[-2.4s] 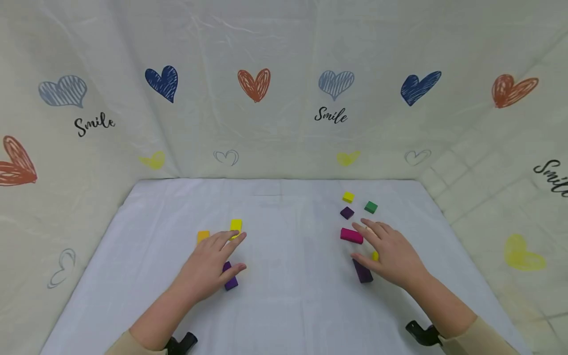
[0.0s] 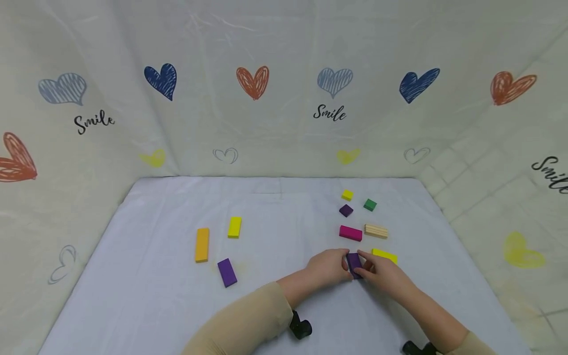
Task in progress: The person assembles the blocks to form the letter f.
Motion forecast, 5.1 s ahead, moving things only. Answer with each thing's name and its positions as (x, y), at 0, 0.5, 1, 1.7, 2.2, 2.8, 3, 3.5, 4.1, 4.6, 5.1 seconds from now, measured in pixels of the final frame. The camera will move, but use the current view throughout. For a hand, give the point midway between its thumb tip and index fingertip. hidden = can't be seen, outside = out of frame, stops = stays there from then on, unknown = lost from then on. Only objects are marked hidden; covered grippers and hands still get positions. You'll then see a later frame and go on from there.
dark purple rectangular block: (355, 265) (353, 265) (349, 264) (311, 258) (292, 262) stops
left hand: (359, 266) (358, 268) (354, 267) (316, 259) (298, 264) (299, 267) (299, 267) (292, 259) (257, 260) (232, 269) (237, 273)
right hand: (364, 264) (361, 265) (357, 262) (321, 256) (302, 261) stops

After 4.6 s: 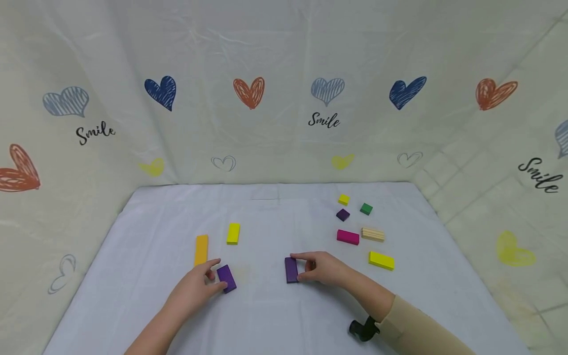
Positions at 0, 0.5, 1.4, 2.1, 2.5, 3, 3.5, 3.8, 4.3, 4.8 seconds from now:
purple rectangular block: (226, 278) (227, 278) (229, 277) (249, 255) (268, 244) (283, 241) (289, 246) stops
left hand: (231, 274) (236, 278) (237, 272) (257, 249) (275, 238) (291, 235) (297, 241) stops

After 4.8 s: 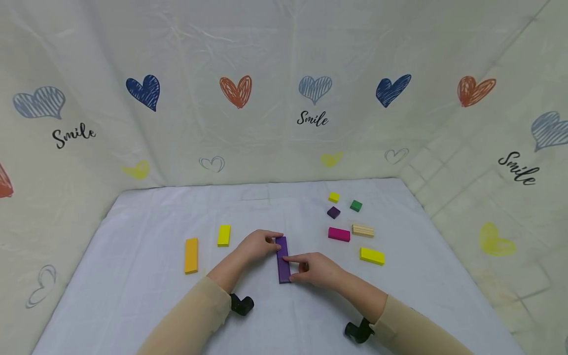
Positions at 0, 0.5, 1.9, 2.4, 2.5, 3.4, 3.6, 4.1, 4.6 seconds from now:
left hand: (289, 242) (288, 242) (261, 232) (216, 237) (209, 239) (198, 249) (200, 249) (197, 245) (195, 243)
right hand: (293, 271) (295, 262) stops

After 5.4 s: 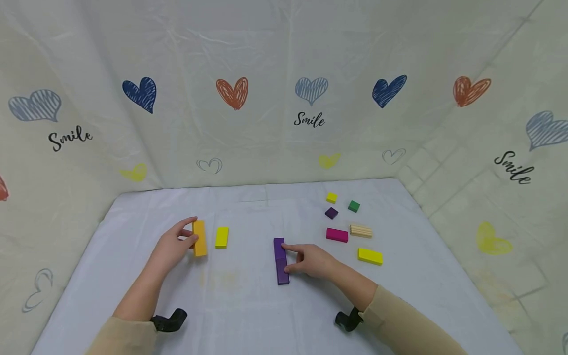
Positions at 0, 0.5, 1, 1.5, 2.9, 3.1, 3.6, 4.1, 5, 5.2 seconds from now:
long orange block: (200, 239) (237, 221) (263, 217) (275, 219) (277, 222) stops
left hand: (204, 228) (240, 211) (267, 208) (279, 211) (282, 215) stops

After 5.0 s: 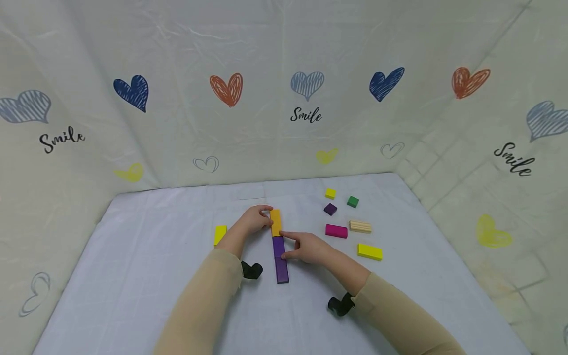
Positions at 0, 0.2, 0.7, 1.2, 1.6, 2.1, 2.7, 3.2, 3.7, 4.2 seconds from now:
yellow rectangular block: (220, 235) (220, 235) (220, 235) (220, 235) (220, 235) (220, 235) (220, 236) (224, 229) (238, 222) (253, 220)
left hand: (281, 216) (280, 216) (272, 211) (246, 217) (230, 226) (231, 236) (227, 237) (229, 229) (242, 224) (257, 220)

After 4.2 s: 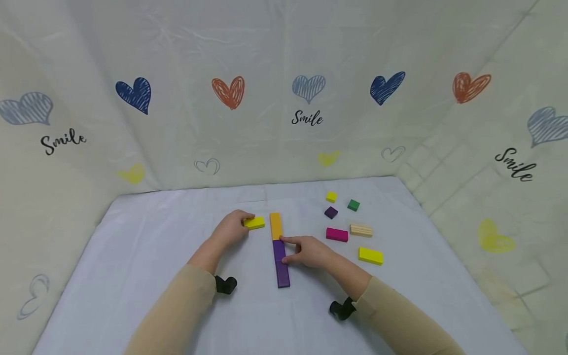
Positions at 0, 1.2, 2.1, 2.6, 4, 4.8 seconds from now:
yellow rectangular block: (370, 255) (370, 255) (370, 255) (370, 255) (369, 255) (355, 242)
left hand: (257, 223) (266, 218) stops
right hand: (288, 250) (288, 251) (293, 248) (325, 244) (376, 258) (367, 244)

